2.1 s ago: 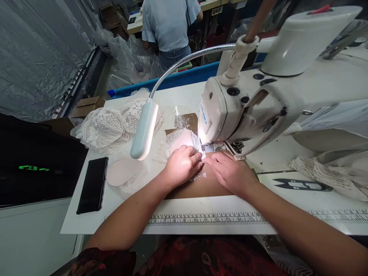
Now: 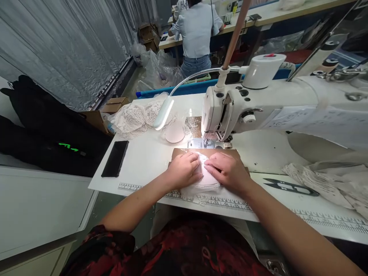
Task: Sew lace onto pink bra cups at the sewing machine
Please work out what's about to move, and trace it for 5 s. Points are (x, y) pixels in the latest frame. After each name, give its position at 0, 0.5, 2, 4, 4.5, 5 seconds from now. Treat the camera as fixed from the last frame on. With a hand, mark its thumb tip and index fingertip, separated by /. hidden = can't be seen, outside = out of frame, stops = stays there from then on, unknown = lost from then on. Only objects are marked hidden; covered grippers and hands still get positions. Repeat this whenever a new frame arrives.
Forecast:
pink bra cup with white lace: (203, 176) (202, 171) (192, 162) (196, 168) stops
left hand: (203, 173)/(202, 163) (203, 166)/(206, 151) (200, 164)/(200, 156) (200, 147)/(196, 154) (202, 147)/(195, 149) (204, 154)/(202, 153)
right hand: (208, 165)/(206, 166) (210, 158)/(207, 152) (208, 152)/(210, 156) (205, 153)/(204, 157) (204, 156)/(206, 162) (205, 155)/(206, 160)

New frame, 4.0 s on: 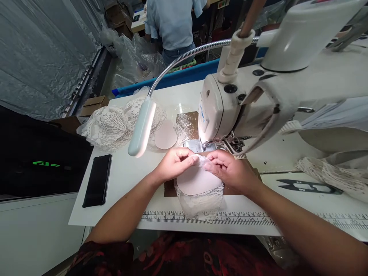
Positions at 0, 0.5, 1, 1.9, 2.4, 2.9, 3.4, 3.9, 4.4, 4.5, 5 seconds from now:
pink bra cup with white lace: (199, 184) (201, 186) (201, 187) (203, 188) (204, 186) (204, 186) (203, 184) (200, 185) (210, 197) (205, 200) (209, 204)
left hand: (200, 158)/(195, 165) (203, 158)/(194, 159) (207, 167)/(203, 163) (204, 164)/(202, 167) (199, 157)/(195, 162) (204, 164)/(198, 161) (197, 156)/(192, 157) (198, 156)/(192, 158) (220, 185)/(206, 170) (223, 184)/(211, 169) (221, 185)/(219, 175)
right hand: (206, 163)/(206, 167) (206, 166)/(209, 173) (207, 165)/(209, 172) (204, 163)/(207, 167) (208, 161)/(211, 168) (207, 162)/(210, 169) (211, 156)/(209, 164) (205, 168)/(204, 168) (206, 167)/(206, 170) (208, 169)/(207, 173) (208, 175)/(210, 179)

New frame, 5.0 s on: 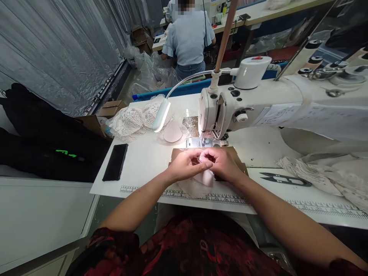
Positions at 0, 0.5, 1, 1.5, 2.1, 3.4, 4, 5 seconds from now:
black thread snips: (286, 179) (286, 179) (286, 179) (286, 179) (284, 181) (209, 161) (210, 162) (214, 163)
left hand: (211, 163)/(211, 159) (206, 162)/(207, 160) (201, 171)/(198, 175) (200, 160)/(198, 165) (199, 158)/(199, 162) (200, 158)/(201, 162) (200, 158)/(202, 161) (202, 162)/(202, 167)
right hand: (203, 160)/(204, 163) (203, 163)/(204, 163) (205, 165)/(210, 172) (265, 174)/(258, 165) (288, 189)/(276, 179) (208, 163)/(203, 153) (209, 164)/(205, 154) (207, 161)/(208, 166)

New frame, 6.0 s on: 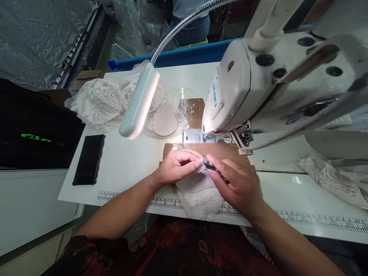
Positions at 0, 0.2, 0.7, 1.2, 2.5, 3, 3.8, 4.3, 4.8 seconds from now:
pink bra cup with white lace: (199, 189) (199, 190) (199, 190) (200, 191) (205, 188) (204, 191) (202, 192) (201, 187) (201, 175)
black thread snips: (214, 169) (214, 168) (213, 167) (209, 166) (228, 165) (258, 157) stops
left hand: (203, 164)/(205, 168) (203, 164)/(204, 168) (203, 165)/(206, 170) (205, 169)/(207, 172) (204, 168)/(205, 156) (204, 170)/(203, 162) (207, 171)/(205, 165) (200, 156)/(195, 161) (203, 147)/(200, 149)
right hand: (213, 171)/(207, 155) (213, 171)/(207, 155) (211, 169)/(206, 155) (213, 168)/(206, 155) (221, 161)/(220, 158) (210, 170)/(211, 162) (204, 168)/(206, 161) (212, 165)/(209, 167) (214, 160)/(207, 159)

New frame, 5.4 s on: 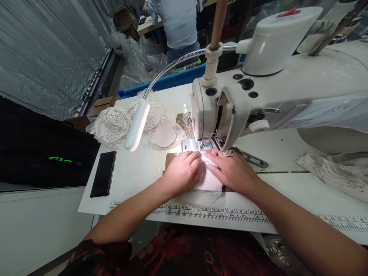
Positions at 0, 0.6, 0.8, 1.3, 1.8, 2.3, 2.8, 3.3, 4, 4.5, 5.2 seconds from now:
pink bra cup with white lace: (205, 180) (200, 177) (197, 176) (190, 172) (189, 170) (189, 169) (187, 169) (187, 170) (188, 167) (193, 183) (197, 184)
left hand: (202, 170)/(204, 162) (198, 169)/(201, 154) (196, 168)/(200, 154) (190, 159)/(196, 154) (196, 162)/(198, 159) (197, 157)/(192, 161) (195, 156)/(192, 159) (194, 161)/(193, 160) (193, 153)/(195, 144) (195, 161)/(187, 163) (197, 162)/(186, 161)
right hand: (211, 163)/(204, 154) (209, 163)/(205, 154) (209, 162)/(205, 154) (209, 159)/(205, 151) (211, 160)/(204, 160) (207, 160)/(204, 162) (203, 159)/(203, 162) (201, 159)/(200, 159) (205, 161)/(199, 161) (203, 164)/(200, 160) (203, 162)/(204, 159)

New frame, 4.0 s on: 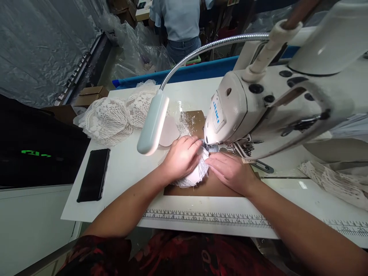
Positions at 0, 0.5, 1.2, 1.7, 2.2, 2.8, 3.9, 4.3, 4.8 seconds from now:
pink bra cup with white lace: (194, 170) (204, 189) (207, 190) (207, 190) (207, 190) (209, 195) stops
left hand: (200, 156)/(203, 146) (208, 165)/(197, 167) (209, 166)/(194, 165) (207, 164)/(194, 163) (208, 168)/(201, 160) (211, 173)/(207, 169) (209, 168)/(197, 166) (207, 168)/(200, 168) (212, 167)/(208, 170)
right hand: (212, 164)/(204, 164) (214, 169)/(209, 163) (213, 166)/(214, 163) (214, 166)/(210, 165) (213, 166)/(214, 173) (211, 168)/(213, 175) (212, 165)/(217, 174) stops

